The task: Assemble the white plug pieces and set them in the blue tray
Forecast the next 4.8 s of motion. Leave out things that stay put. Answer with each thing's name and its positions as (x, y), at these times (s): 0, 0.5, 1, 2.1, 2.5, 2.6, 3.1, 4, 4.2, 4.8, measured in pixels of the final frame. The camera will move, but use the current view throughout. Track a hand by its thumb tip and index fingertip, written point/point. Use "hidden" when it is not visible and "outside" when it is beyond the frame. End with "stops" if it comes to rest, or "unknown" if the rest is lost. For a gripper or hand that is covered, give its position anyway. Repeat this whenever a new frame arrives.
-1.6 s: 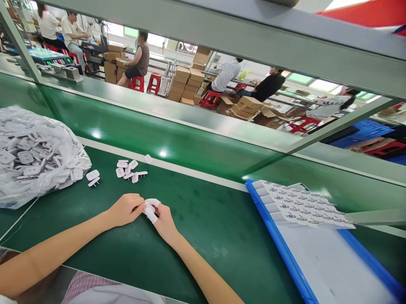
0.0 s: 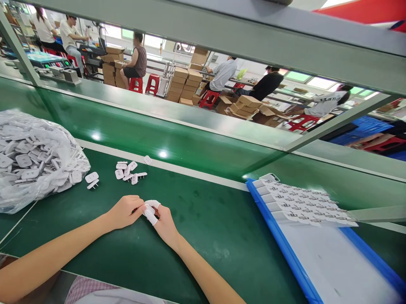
white charger housing: (268, 178) (268, 178) (268, 178) (183, 176) (128, 223) (127, 223) (140, 212) (136, 208) (135, 208) (135, 204)
white two-prong plug cap: (147, 209) (148, 209) (148, 208) (163, 210) (169, 210) (171, 201) (152, 208) (150, 208) (150, 208) (139, 217)
left hand: (145, 205)/(139, 213) (145, 205)/(139, 213) (146, 204)/(143, 211) (146, 201)/(148, 204) (147, 200)/(152, 208) (147, 199)/(153, 207) (152, 221)/(153, 209) (152, 216)/(149, 212) (152, 216)/(153, 206) (148, 204)/(147, 198)
right hand: (144, 210)/(141, 207) (145, 210)/(143, 207) (148, 208)/(145, 206) (194, 180)/(192, 178) (161, 201)/(158, 196) (170, 192)/(163, 188) (154, 208)/(147, 201) (152, 208)/(146, 204) (152, 210)/(147, 206) (138, 220)/(147, 196)

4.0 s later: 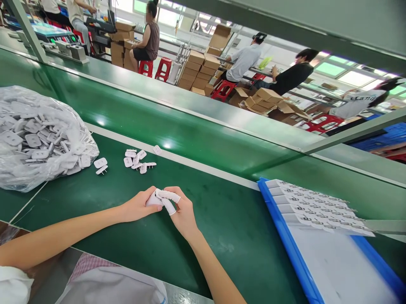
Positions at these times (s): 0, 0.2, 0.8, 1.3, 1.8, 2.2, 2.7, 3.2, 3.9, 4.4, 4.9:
white charger housing: (154, 199) (153, 199) (153, 195) (174, 210) (173, 217) (172, 216) (172, 207) (383, 245) (364, 264) (361, 236) hidden
white two-prong plug cap: (160, 198) (160, 199) (148, 206) (152, 212) hidden hidden hidden (371, 236) (360, 257) (355, 230) hidden
left hand: (162, 206)/(158, 202) (162, 207)/(162, 197) (159, 195)/(157, 188) (153, 209)/(156, 194) (156, 215)/(157, 205) (157, 216)/(153, 212) (152, 199)/(155, 191) (157, 198)/(159, 193) (155, 192)/(154, 189) (152, 190)/(152, 185) (197, 234)/(189, 222)
right hand: (163, 199)/(157, 194) (163, 200)/(158, 196) (147, 208)/(158, 186) (152, 218)/(157, 189) (152, 209)/(158, 203) (153, 208)/(155, 201) (151, 202)/(156, 187) (332, 223)/(352, 226) (338, 253)/(355, 257) (344, 223)/(345, 224) (392, 255)/(389, 243)

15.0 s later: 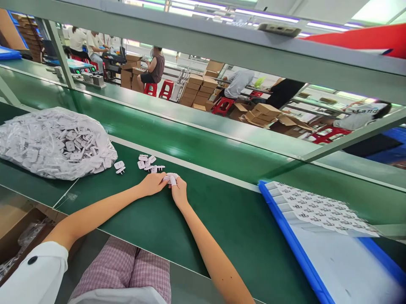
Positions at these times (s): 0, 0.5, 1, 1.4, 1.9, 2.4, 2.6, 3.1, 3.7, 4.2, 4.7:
left hand: (167, 180)/(165, 182) (167, 175)/(162, 180) (166, 173)/(161, 180) (167, 175)/(162, 181) (165, 172)/(161, 180) (166, 171)/(161, 181) (165, 171)/(161, 180) (163, 173)/(163, 180) (166, 174)/(165, 180) stops

